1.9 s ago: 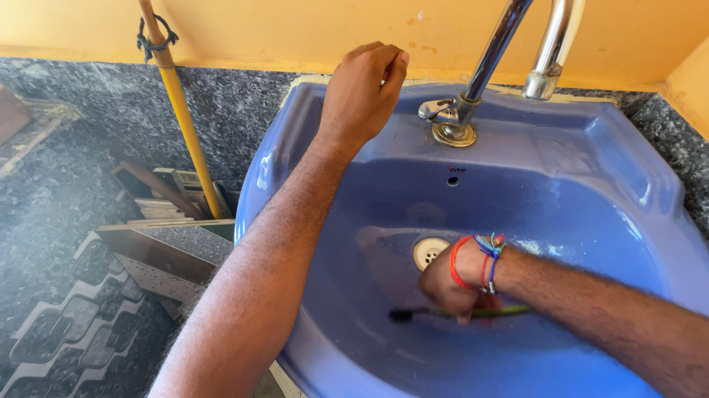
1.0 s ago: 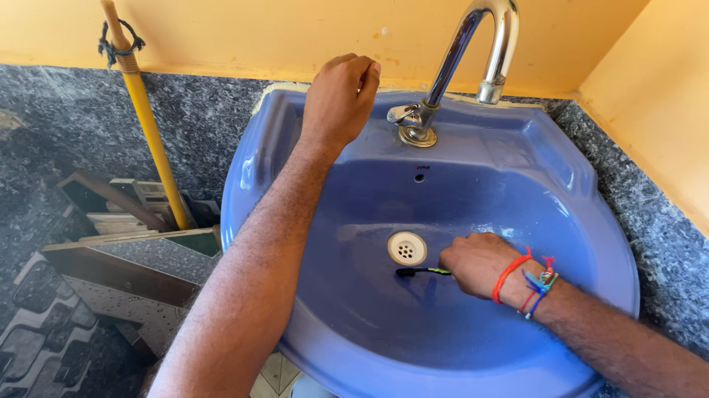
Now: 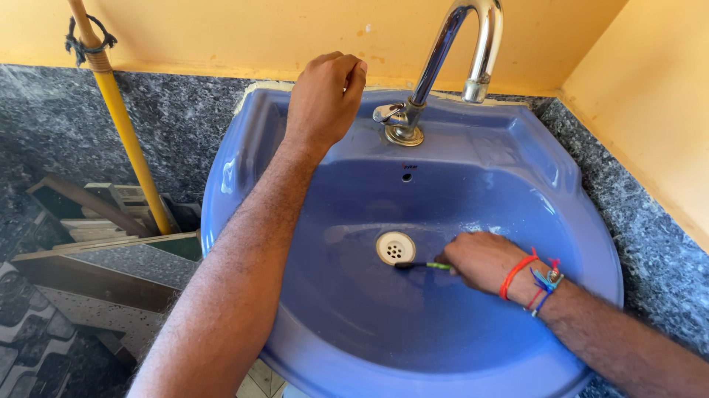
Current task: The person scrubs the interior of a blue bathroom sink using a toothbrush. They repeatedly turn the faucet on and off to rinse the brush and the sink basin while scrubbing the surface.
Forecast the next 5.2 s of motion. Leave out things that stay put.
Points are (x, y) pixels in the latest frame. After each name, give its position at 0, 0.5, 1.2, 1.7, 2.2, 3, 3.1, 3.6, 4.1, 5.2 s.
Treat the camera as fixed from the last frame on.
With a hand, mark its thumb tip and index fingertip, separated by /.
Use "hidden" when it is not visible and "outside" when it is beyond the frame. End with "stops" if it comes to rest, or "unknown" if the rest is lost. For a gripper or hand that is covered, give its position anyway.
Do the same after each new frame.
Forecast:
green and black toothbrush: (448, 268) (428, 296) (462, 269) (472, 273) (469, 246) (458, 280) (450, 284) (415, 286) (435, 259) (441, 256)
right hand: (458, 271)/(441, 266) (436, 298)/(412, 297) (474, 271)/(464, 265) (480, 280)/(468, 271) (483, 250)/(481, 247) (465, 288)/(458, 285) (461, 288)/(450, 286) (419, 292)/(402, 286) (445, 262)/(435, 259) (441, 260)/(437, 256)

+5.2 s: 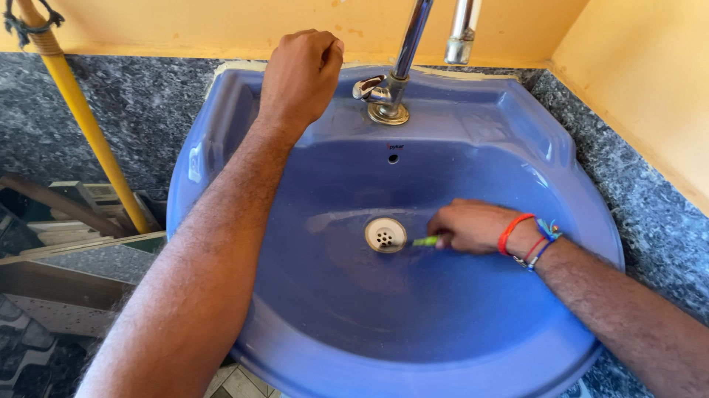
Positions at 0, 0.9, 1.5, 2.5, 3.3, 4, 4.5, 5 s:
green and black toothbrush: (434, 240) (403, 259) (393, 256) (462, 265) (445, 239) (441, 228) (420, 267) (408, 233)
right hand: (435, 244)/(431, 240) (406, 265)/(404, 261) (392, 260)/(392, 257) (469, 267)/(465, 266) (455, 241)/(458, 242) (447, 231)/(447, 230) (426, 271)/(430, 275) (413, 236)/(411, 238)

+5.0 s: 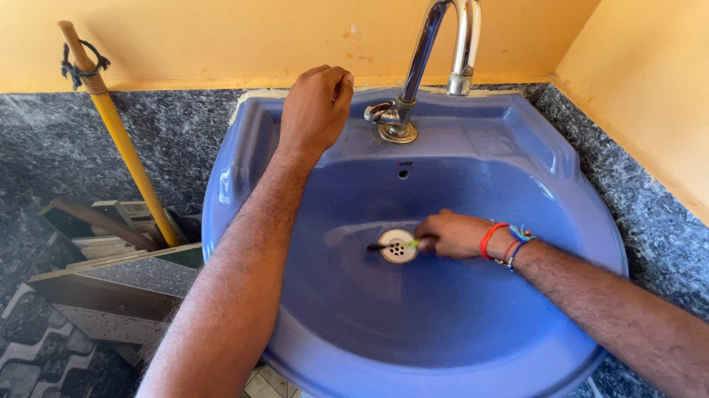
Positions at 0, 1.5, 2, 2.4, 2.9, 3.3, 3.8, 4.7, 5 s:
green and black toothbrush: (418, 242) (451, 237) (456, 223) (462, 241) (453, 239) (457, 261) (443, 240) (423, 261) (416, 272)
right hand: (422, 245)/(421, 247) (455, 240)/(464, 245) (464, 230)/(472, 231) (462, 243)/(478, 250) (457, 240)/(471, 249) (463, 260)/(463, 268) (443, 242)/(450, 244) (426, 260)/(434, 269) (412, 270)/(419, 276)

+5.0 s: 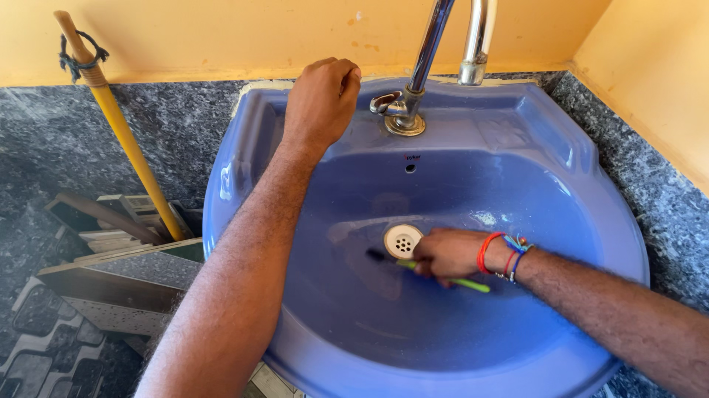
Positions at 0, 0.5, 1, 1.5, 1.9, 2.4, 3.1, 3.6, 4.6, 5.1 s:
green and black toothbrush: (422, 269) (418, 260) (433, 272) (435, 323) (450, 329) (456, 295) (447, 209) (498, 141) (499, 144) (460, 197)
chrome faucet handle: (387, 104) (387, 104) (387, 104) (387, 104) (387, 104) (387, 104) (387, 104) (386, 99) (384, 89) (390, 97)
left hand: (355, 70)/(352, 80) (354, 73)/(352, 78) (356, 74)/(354, 77) (355, 76)/(353, 79) (355, 75)/(353, 77) (354, 74)/(353, 75) (370, 73)/(367, 69) (403, 88)/(392, 90) (392, 90)/(385, 75) (399, 80)/(386, 91)
right hand: (418, 267)/(426, 273) (412, 259)/(419, 265) (435, 274)/(435, 279) (433, 329)/(447, 337) (449, 330)/(474, 333) (466, 299)/(480, 305) (447, 211)/(465, 228) (504, 128)/(506, 163) (510, 131)/(509, 169) (461, 194)/(483, 213)

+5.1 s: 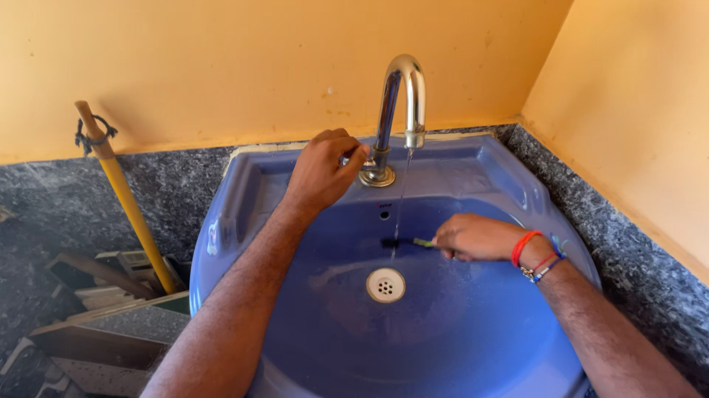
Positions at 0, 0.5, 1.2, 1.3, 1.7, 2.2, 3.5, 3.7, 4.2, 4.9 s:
green and black toothbrush: (434, 244) (411, 330) (423, 305) (421, 297) (448, 326) (473, 316) (522, 325) (534, 275) (511, 348) (522, 353)
left hand: (365, 147)/(356, 156) (316, 120)/(322, 121) (319, 125)/(323, 124) (320, 125)/(324, 124) (323, 124)/(326, 124) (325, 126)/(327, 125) (346, 134)/(346, 134) (347, 134)/(348, 134) stops
right hand: (435, 242)/(456, 259) (415, 328)/(431, 334) (430, 306)/(439, 306) (426, 297)/(433, 298) (453, 325)/(460, 330) (475, 314)/(474, 315) (525, 321)/(522, 318) (553, 279)/(557, 273) (517, 348)/(512, 346) (543, 351)/(530, 351)

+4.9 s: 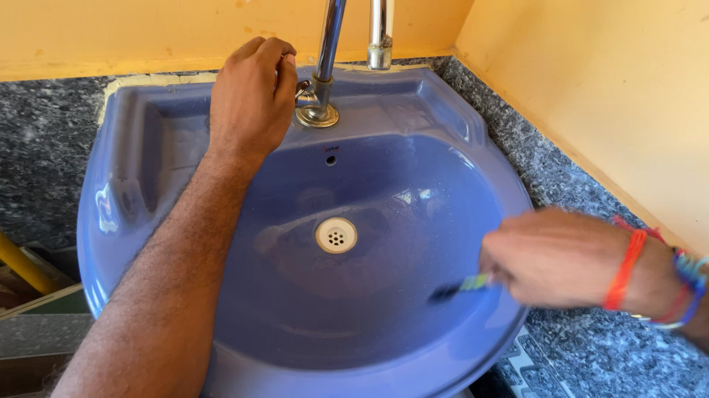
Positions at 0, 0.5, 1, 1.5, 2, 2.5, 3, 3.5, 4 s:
green and black toothbrush: (486, 280) (460, 277) (454, 204) (444, 200) (433, 246) (437, 196) (430, 197) (422, 263) (395, 203)
left hand: (288, 54)/(287, 59) (289, 56)/(287, 59) (288, 57)/(287, 61) (288, 54)/(286, 57) (288, 53)/(287, 55) (292, 55)/(289, 56) (291, 55)/(290, 57) (295, 55)/(292, 62) (314, 79)/(306, 71)
right hand: (507, 275)/(491, 277) (476, 273)/(466, 275) (462, 202)/(463, 199) (466, 206)/(468, 194) (435, 247)/(429, 245) (454, 191)/(443, 189) (447, 196)/(445, 193) (432, 261)/(424, 259) (400, 203)/(397, 206)

